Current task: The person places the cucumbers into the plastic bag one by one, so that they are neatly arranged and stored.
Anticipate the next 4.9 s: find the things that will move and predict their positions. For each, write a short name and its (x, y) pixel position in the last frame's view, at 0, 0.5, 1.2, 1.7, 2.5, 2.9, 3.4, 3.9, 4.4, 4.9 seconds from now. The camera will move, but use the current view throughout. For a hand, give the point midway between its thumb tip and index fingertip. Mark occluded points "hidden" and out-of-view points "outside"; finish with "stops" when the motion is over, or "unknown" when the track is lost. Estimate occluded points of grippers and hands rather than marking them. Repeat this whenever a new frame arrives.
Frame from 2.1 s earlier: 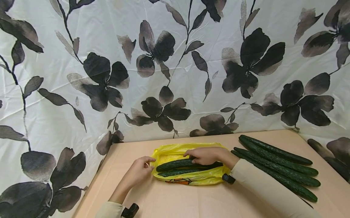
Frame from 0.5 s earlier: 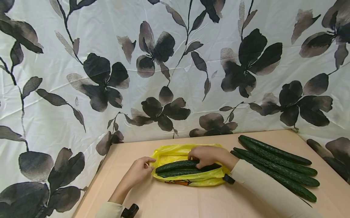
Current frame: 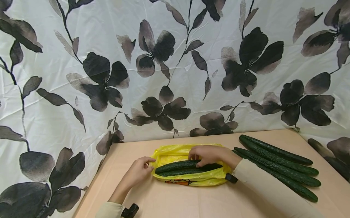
right hand: (191, 165) (197, 161) (214, 160) (228, 160) (251, 164) (258, 168) (260, 172) (259, 176) (258, 180) (257, 183)

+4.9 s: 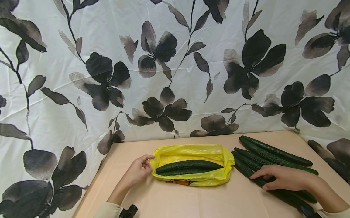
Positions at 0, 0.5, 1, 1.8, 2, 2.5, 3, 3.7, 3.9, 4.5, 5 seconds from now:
long dark green cucumber: (270, 187) (269, 189) (267, 187) (265, 172) (262, 166) (253, 161) (242, 154) (226, 149) (222, 149) (209, 151) (198, 154)
right hand: (258, 185) (255, 186) (253, 185) (257, 169) (254, 164) (246, 158) (235, 153) (221, 152) (217, 151) (204, 155) (195, 159)

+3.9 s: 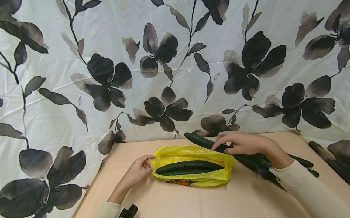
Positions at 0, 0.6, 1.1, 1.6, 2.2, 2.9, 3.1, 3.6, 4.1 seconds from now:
long dark green cucumber: (223, 149) (210, 151) (200, 154) (189, 152) (189, 157) (190, 161) (190, 161) (190, 159) (189, 157)
right hand: (218, 151) (205, 154) (196, 159) (189, 156) (188, 162) (188, 167) (189, 166) (187, 161) (184, 157)

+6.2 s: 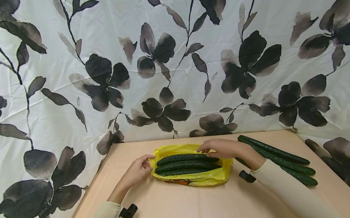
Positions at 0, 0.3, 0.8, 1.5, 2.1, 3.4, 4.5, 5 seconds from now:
long dark green cucumber: (275, 174) (275, 174) (275, 174) (275, 174) (275, 174) (275, 174) (269, 179) (268, 181)
right hand: (202, 156) (208, 154) (223, 151) (241, 156) (252, 162) (258, 171) (254, 174) (256, 180)

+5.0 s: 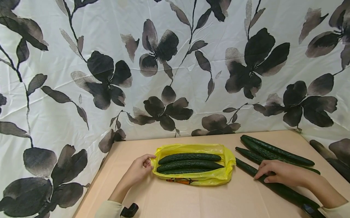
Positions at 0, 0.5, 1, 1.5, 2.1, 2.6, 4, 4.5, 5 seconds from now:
long dark green cucumber: (273, 185) (273, 188) (271, 174) (265, 160) (250, 150) (232, 142) (194, 146) (192, 149) (190, 153)
right hand: (259, 182) (259, 186) (259, 175) (254, 160) (239, 151) (222, 146) (188, 153) (188, 155) (186, 159)

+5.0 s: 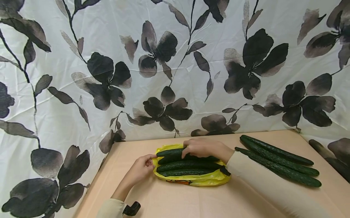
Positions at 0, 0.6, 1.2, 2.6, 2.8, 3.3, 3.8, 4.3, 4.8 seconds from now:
right hand: (185, 158) (186, 156) (186, 150) (189, 151) (193, 149) (203, 148) (205, 146) (206, 138) (210, 140)

